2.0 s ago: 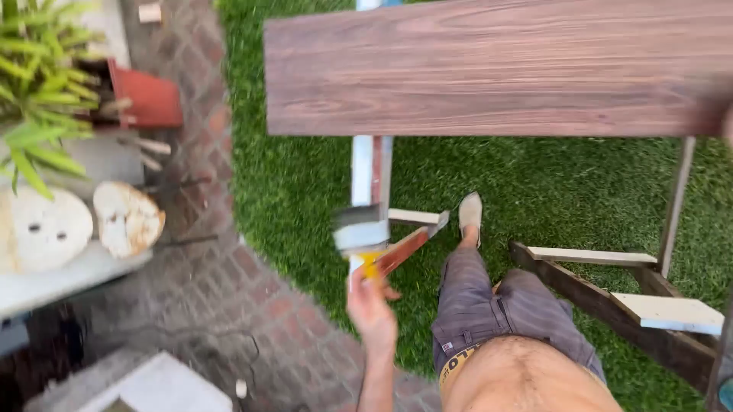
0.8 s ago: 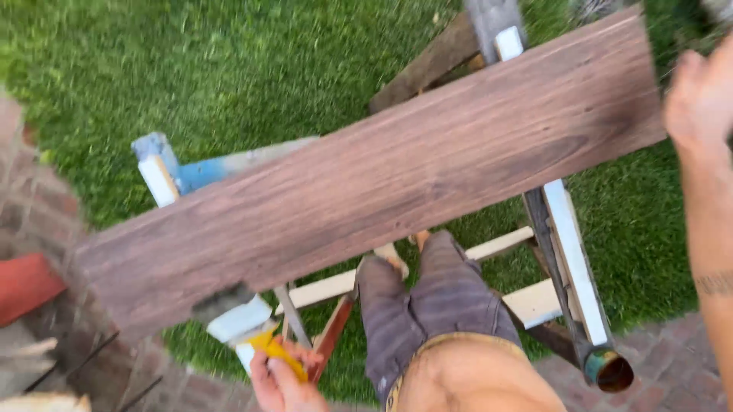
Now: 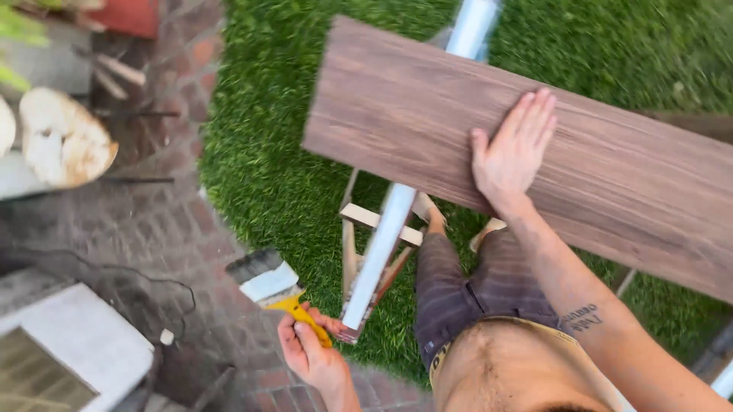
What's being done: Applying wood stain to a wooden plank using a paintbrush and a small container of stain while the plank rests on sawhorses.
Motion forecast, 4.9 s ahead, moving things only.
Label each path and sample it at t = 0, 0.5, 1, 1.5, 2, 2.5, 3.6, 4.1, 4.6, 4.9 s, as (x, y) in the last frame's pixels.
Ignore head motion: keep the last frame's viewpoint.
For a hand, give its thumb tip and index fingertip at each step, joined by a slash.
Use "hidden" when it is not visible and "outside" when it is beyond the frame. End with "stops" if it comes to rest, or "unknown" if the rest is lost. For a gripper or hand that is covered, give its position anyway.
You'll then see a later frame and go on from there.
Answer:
yellow-handled paintbrush: (282, 298) (206, 299) (196, 321) (199, 324) (213, 273) (309, 220) outside outside outside outside
left hand: (301, 326)/(302, 312) (223, 320)/(226, 310) (214, 344)/(214, 334) (216, 345)/(217, 334) (227, 300)/(229, 288) (316, 255)/(323, 240) outside outside outside outside
right hand: (476, 128)/(532, 96) (297, 153)/(290, 141) (279, 99)/(279, 96) (290, 114)/(286, 116) (284, 127)/(269, 92) (707, 193)/outside outside outside outside outside

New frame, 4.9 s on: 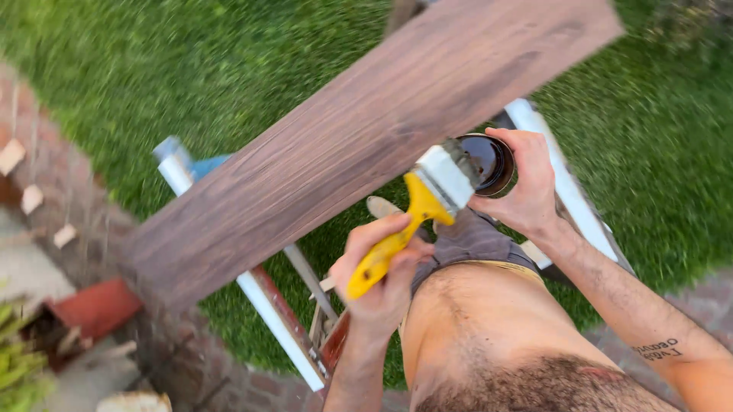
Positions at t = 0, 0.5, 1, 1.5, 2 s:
yellow-handled paintbrush: (424, 203) (253, 228) (188, 249) (171, 243) (172, 244)
small teal can of wood stain: (483, 165) (321, 196) (258, 219) (257, 207) (273, 163)
left hand: (405, 252)/(399, 222) (254, 242)/(243, 232) (195, 255)/(184, 246) (163, 252)/(163, 246) (154, 258)/(164, 248)
right hand: (468, 192)/(491, 137) (318, 218)/(310, 170) (251, 236)/(251, 195) (254, 229)/(249, 184) (276, 189)/(261, 139)

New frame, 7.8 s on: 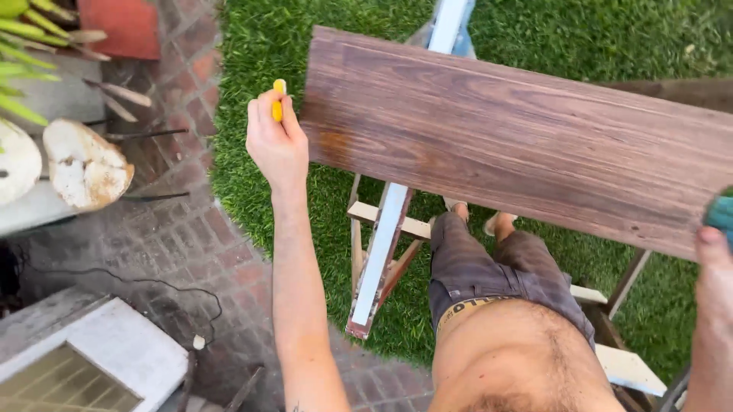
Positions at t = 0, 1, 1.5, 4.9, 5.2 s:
yellow-handled paintbrush: (278, 98) outside (610, 187) outside (723, 131)
small teal can of wood stain: (722, 216) outside outside outside outside
left hand: (282, 100)/(281, 96) outside (590, 183)/(594, 181) outside outside
right hand: (703, 230)/(709, 216) (726, 213)/outside outside outside outside

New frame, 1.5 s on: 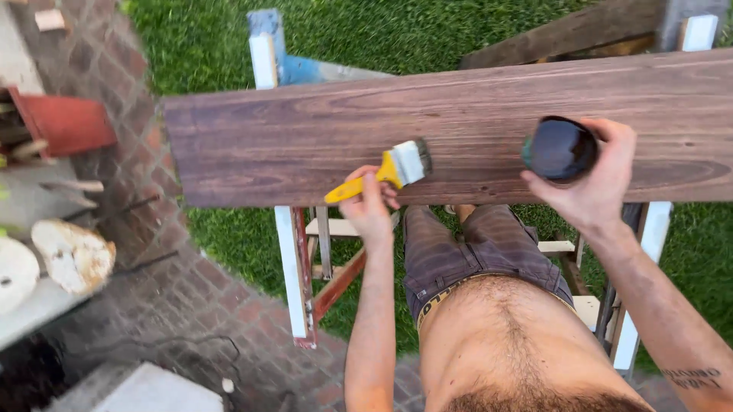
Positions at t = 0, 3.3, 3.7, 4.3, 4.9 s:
yellow-handled paintbrush: (386, 172) (42, 107) (451, 100) (438, 130) (368, 207)
small teal can of wood stain: (560, 150) (544, 154) (612, 205) outside (726, 197)
left hand: (366, 173)/(371, 170) (41, 106)/(44, 106) (462, 115)/(470, 103) (458, 154)/(457, 132) (389, 216)/(386, 208)
right hand: (527, 169)/(587, 124) (531, 176)/(562, 154) (580, 208)/(616, 186) (698, 196)/outside (670, 217)/outside

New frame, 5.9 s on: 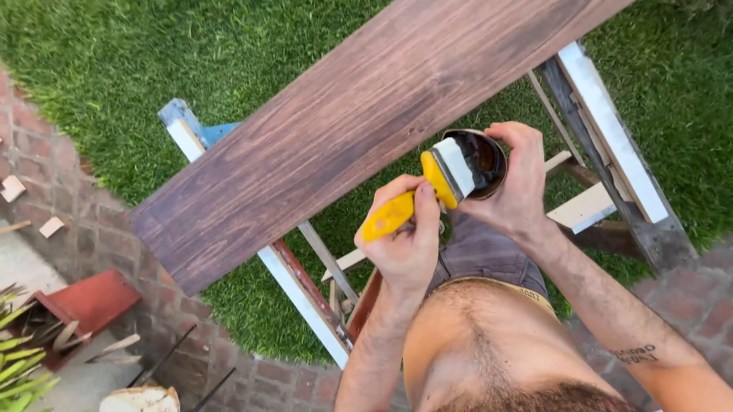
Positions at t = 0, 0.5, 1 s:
yellow-handled paintbrush: (435, 183) (421, 131) (412, 53)
small teal can of wood stain: (474, 164) (455, 133) (494, 8)
left hand: (424, 180)/(422, 177) (432, 129)/(425, 128) (374, 70)/(390, 68)
right hand: (446, 183)/(487, 134) (432, 146)/(468, 96) (482, 53)/outside

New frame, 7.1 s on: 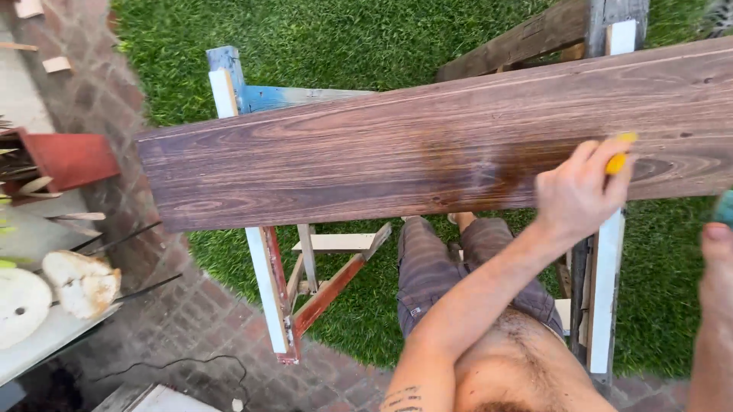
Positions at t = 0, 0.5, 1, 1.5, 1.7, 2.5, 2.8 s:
yellow-handled paintbrush: (619, 151) (378, 120) (405, 112) (589, 197) (649, 177) (610, 159) (618, 112)
small teal can of wood stain: (724, 208) outside (711, 169) (625, 160) (630, 167) (668, 162) outside
left hand: (612, 163)/(618, 145) (394, 126)/(391, 116) (437, 115)/(415, 106) (563, 213)/(552, 204) (640, 186)/(637, 177) (578, 139)/(581, 146) (588, 96)/(593, 103)
right hand: (701, 229)/(718, 208) (732, 193)/outside unknown

